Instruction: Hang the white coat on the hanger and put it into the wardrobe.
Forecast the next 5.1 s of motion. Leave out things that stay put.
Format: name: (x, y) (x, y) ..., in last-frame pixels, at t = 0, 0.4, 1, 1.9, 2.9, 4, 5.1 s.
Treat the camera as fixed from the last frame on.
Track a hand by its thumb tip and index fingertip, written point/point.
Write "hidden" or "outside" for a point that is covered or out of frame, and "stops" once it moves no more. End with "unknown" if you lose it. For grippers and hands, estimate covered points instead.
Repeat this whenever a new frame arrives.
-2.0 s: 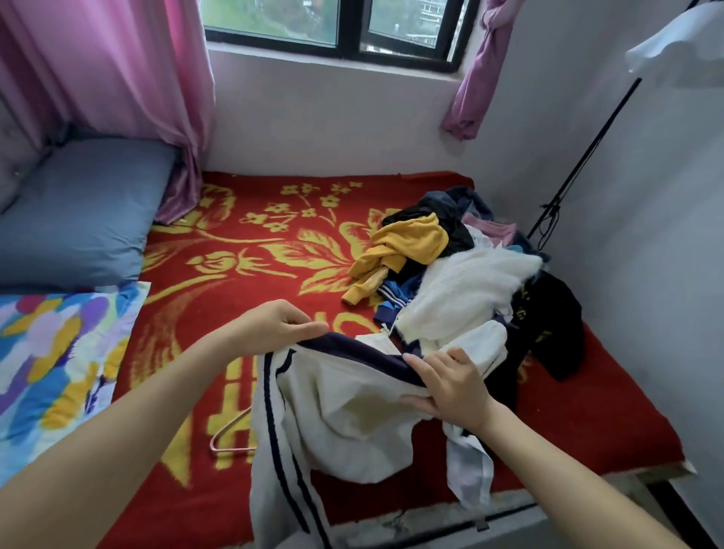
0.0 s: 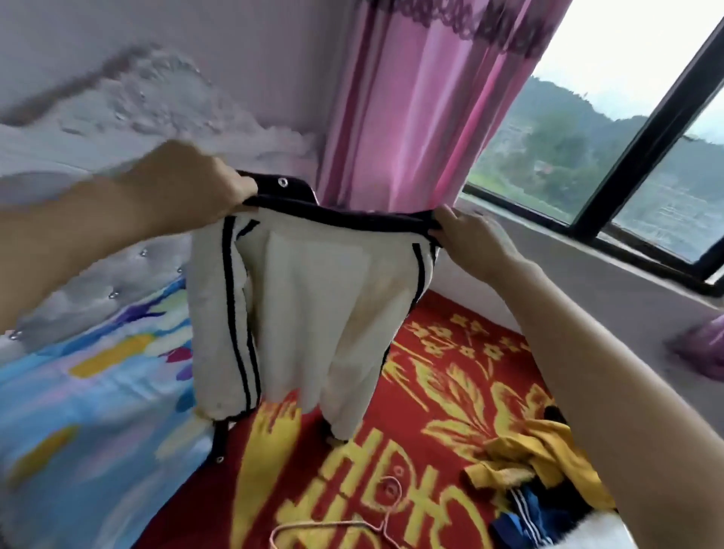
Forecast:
white coat with navy trim: (311, 300) (269, 402) (251, 438) (273, 476) (274, 472) (271, 463) (278, 434)
light pink hanger: (379, 530) (379, 530) (379, 530) (398, 542) outside (440, 505) (497, 416)
right hand: (430, 220)/(439, 218) (387, 430)/(372, 412) (349, 509)/(343, 522) outside (372, 548)/outside (424, 447)/(435, 462) (529, 345)/(501, 365)

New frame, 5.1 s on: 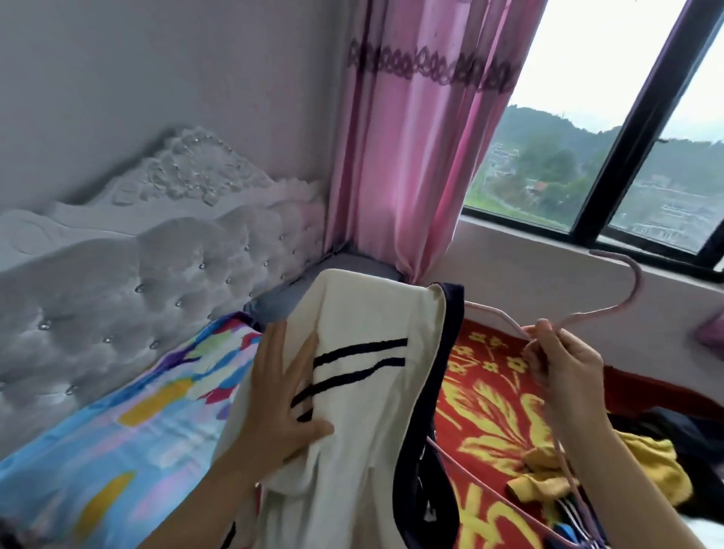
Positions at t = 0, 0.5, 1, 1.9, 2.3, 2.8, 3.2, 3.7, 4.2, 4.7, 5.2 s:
white coat with navy trim: (345, 413) (361, 424) (351, 407) (369, 389) (357, 410) (368, 425) (341, 402) (352, 393) (394, 410) (407, 421) (468, 419)
light pink hanger: (520, 362) (534, 382) (557, 387) (553, 370) (522, 345) (482, 318) (431, 281) (388, 255) (389, 272) (471, 263) (477, 225)
left hand: (339, 408)/(313, 320) (340, 356)/(343, 336) (375, 293)/(381, 236) (384, 230)/(391, 224) (444, 305)/(423, 275) (460, 296)/(428, 297) (391, 238)/(375, 249) (351, 232)/(336, 245) (363, 251)/(350, 259) (441, 242)/(419, 253) (347, 261)/(364, 235)
right hand: (540, 319)/(520, 339) (556, 332)/(540, 346) (589, 364)/(573, 380) (578, 342)/(564, 365) (545, 318)/(527, 334) (488, 290)/(485, 307) (531, 397)/(520, 399) (525, 388)/(520, 399) (579, 321)/(567, 315) (480, 295)/(492, 325) (509, 243)/(558, 274)

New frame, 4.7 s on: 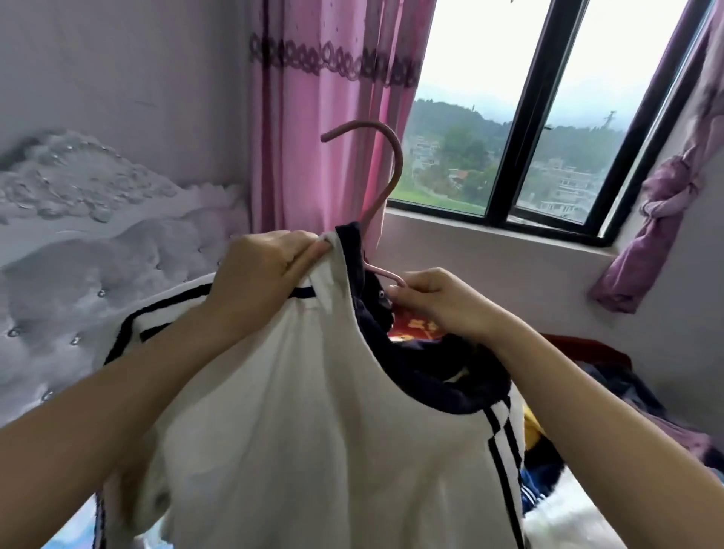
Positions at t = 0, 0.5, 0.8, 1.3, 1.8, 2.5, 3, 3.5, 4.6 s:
white coat with navy trim: (317, 436) (378, 421) (394, 416) (393, 398) (391, 423) (365, 435) (366, 445) (357, 462) (355, 480)
light pink hanger: (368, 260) (365, 221) (401, 212) (442, 213) (388, 246) (360, 267) (372, 280) (339, 310) (342, 310)
left hand: (328, 243)/(316, 256) (240, 272)/(254, 243) (284, 282)/(295, 270) (310, 243)/(291, 269) (296, 294)/(274, 324) (258, 290)/(243, 326) (236, 325)/(253, 324) (201, 351)/(207, 356) (242, 306)/(247, 297)
right hand: (382, 291)/(397, 319) (398, 236)/(443, 262) (440, 233)/(486, 254) (483, 240)/(522, 267) (421, 260)/(465, 286) (391, 281)/(425, 310) (397, 299)/(422, 329) (373, 318)/(402, 341) (371, 313)/(402, 342)

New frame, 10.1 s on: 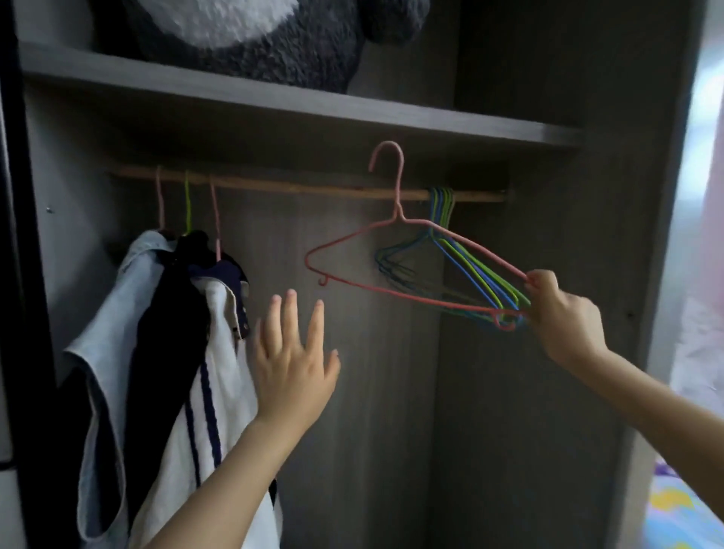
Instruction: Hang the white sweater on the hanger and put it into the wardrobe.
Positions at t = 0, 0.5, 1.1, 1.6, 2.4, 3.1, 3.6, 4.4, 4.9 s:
coral pink hanger: (402, 249) (614, 444) outside hidden outside stops
left hand: (325, 362)/(310, 310) outside/(475, 435) outside unknown
right hand: (532, 311)/(534, 284) outside unknown

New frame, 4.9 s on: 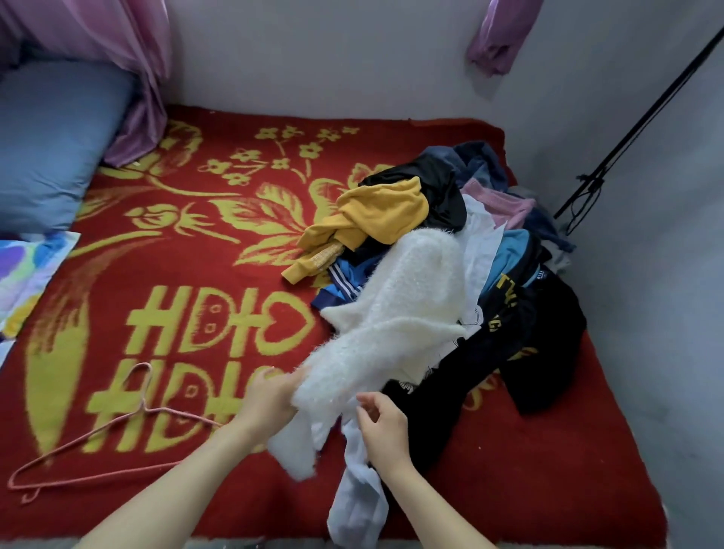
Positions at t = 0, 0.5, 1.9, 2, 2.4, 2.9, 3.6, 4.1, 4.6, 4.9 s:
coral pink hanger: (136, 436) (136, 436) (136, 436) (136, 436) (136, 436) (136, 436) (150, 438) (163, 455) (158, 356) (56, 304)
fluffy white sweater: (385, 328) (210, 380) (44, 447) (29, 441) (8, 383) outside (56, 340) (53, 339) (9, 338) outside
left hand: (288, 403)/(315, 379) outside outside outside outside outside outside outside outside outside
right hand: (358, 406)/(356, 395) (290, 380)/(301, 378) (73, 393)/(86, 369) (70, 380)/(72, 373) (65, 256)/(65, 258) outside (163, 429)/(176, 414) (187, 443)/(190, 441) (177, 350)/(191, 364) (86, 280)/(85, 306)

